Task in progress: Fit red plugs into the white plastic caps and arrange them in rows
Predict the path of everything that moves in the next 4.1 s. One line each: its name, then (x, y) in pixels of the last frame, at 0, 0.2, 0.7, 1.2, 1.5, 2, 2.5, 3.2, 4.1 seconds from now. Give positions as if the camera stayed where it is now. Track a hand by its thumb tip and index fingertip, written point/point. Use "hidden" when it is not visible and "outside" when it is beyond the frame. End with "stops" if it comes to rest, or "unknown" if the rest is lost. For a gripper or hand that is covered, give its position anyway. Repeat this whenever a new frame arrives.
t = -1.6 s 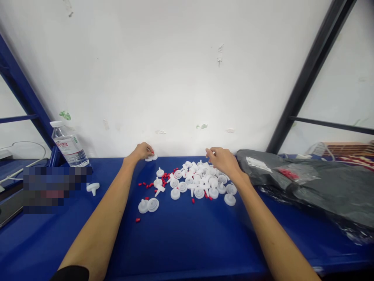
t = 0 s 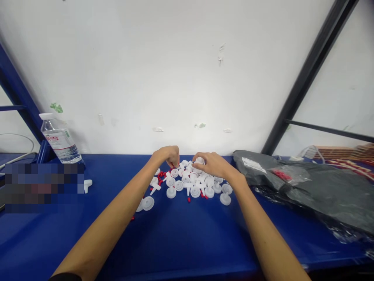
pile of red plugs: (162, 176) (162, 176) (162, 176) (162, 176) (162, 176) (162, 176) (162, 176) (170, 170) (166, 178)
left hand: (177, 169)/(179, 166) (176, 171)/(177, 168) (180, 152)/(179, 152) (122, 156)/(124, 155) (116, 174)/(118, 167) (89, 184)/(93, 178) (147, 189)/(150, 176) (167, 172)/(174, 165) (132, 167)/(129, 173)
right hand: (194, 164)/(194, 162) (193, 166)/(194, 165) (201, 150)/(202, 156) (217, 146)/(209, 154) (220, 149)/(208, 154) (226, 148)/(210, 157) (213, 152)/(200, 160) (217, 150)/(204, 158) (214, 161)/(215, 168)

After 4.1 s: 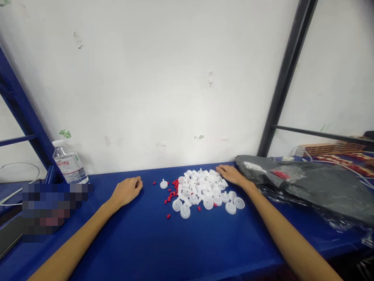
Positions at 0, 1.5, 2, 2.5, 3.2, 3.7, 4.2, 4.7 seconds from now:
left hand: (142, 182)/(139, 189) (143, 182)/(142, 176) (142, 184)/(142, 177) (141, 188)/(141, 178) (143, 187)/(141, 179) (150, 188)/(153, 178) (152, 189)/(156, 182) (153, 187)/(157, 186)

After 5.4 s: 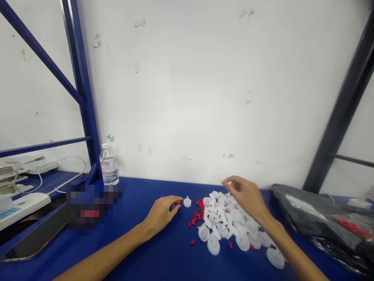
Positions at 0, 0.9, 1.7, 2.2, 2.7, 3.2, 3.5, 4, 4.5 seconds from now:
white plastic cap: (187, 202) (198, 193) (194, 207) (185, 198) (178, 190) (161, 191) (162, 186) (163, 182) (166, 183)
small red plug: (179, 203) (183, 199) hidden hidden (174, 190) (165, 184) (161, 181) (162, 178) (166, 179)
left hand: (180, 204)/(185, 201) (184, 203)/(185, 198) (189, 210)/(193, 210) (186, 206)/(189, 209) (176, 189)/(175, 191) (161, 186)/(163, 185) (158, 186)/(158, 181) (160, 191)/(161, 182) (193, 222)/(190, 217)
right hand: (225, 181)/(225, 184) (196, 191)/(199, 198) (188, 198)/(190, 198) (184, 203)/(189, 200) (198, 187)/(195, 182) (203, 185)/(200, 178) (203, 185)/(199, 179) (204, 184)/(199, 183) (207, 236)/(205, 224)

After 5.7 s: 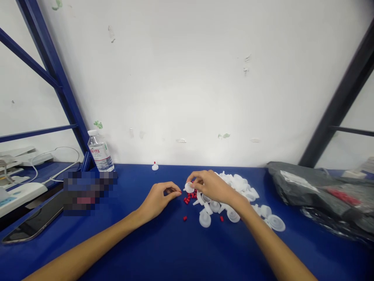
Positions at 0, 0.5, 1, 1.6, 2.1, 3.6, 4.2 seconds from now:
white plastic cap: (189, 187) (186, 186) (185, 183) (167, 181) (167, 184) (168, 184) (166, 178)
small red plug: (180, 192) (179, 188) (179, 185) (171, 181) (166, 178) (168, 180) hidden
left hand: (181, 193)/(182, 195) (180, 189)/(183, 187) (178, 186)/(181, 184) (164, 179)/(169, 179) (165, 175)/(168, 173) (168, 179)/(172, 179) (166, 175)/(168, 173)
right hand: (191, 184)/(187, 186) (188, 183)/(184, 185) (187, 183)/(184, 184) (192, 178)/(183, 171) (189, 179)/(183, 177) (188, 182)/(182, 180) (188, 183)/(181, 181)

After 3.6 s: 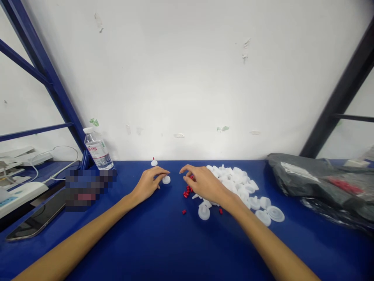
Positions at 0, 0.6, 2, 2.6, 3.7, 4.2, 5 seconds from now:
white plastic cap: (166, 180) (164, 173) (160, 163) stops
small red plug: (166, 175) hidden (159, 159) stops
white plastic cap: hidden hidden hidden (199, 191) (179, 179) (167, 177) (167, 174)
small red plug: hidden hidden hidden (185, 194) (173, 179) (170, 175) (166, 170)
left hand: (166, 174)/(171, 174) (165, 171)/(166, 168) (166, 175)/(171, 169) (185, 195)/(188, 194) (175, 180)/(175, 178) (167, 174)/(168, 172) (168, 179)/(170, 178)
right hand: (186, 177)/(180, 175) (186, 177)/(179, 176) (187, 176)/(182, 179) (200, 198)/(198, 190) (178, 185)/(183, 179) (176, 171)/(179, 165) (191, 163)/(186, 162)

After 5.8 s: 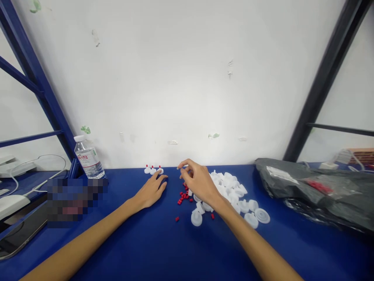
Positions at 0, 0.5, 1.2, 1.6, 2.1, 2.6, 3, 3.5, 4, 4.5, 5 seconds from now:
white plastic cap: hidden (195, 206) (182, 185) (178, 192) (175, 185) (176, 187) (176, 188) (164, 188) (166, 184) (167, 172) (166, 172)
small red plug: hidden hidden (169, 181) (170, 185) (170, 187) (169, 188) (169, 188) (167, 183) (165, 180) (166, 168) (166, 167)
left hand: (166, 182)/(169, 177) (180, 202)/(178, 199) (170, 183)/(173, 181) (173, 185)/(175, 185) (174, 188)/(176, 186) (172, 187)/(174, 185) (172, 186)/(173, 185) (164, 184)/(166, 185) (164, 185)/(166, 184) (168, 180)/(169, 172) (182, 222)/(184, 214)
right hand: (183, 169)/(178, 169) (198, 220)/(195, 214) (183, 179)/(183, 183) (175, 192)/(178, 188) (173, 183)/(177, 180) (171, 176)/(177, 179) (173, 174)/(181, 182) (184, 163)/(186, 174) (184, 163)/(185, 175) (186, 162)/(185, 174) (192, 219)/(187, 208)

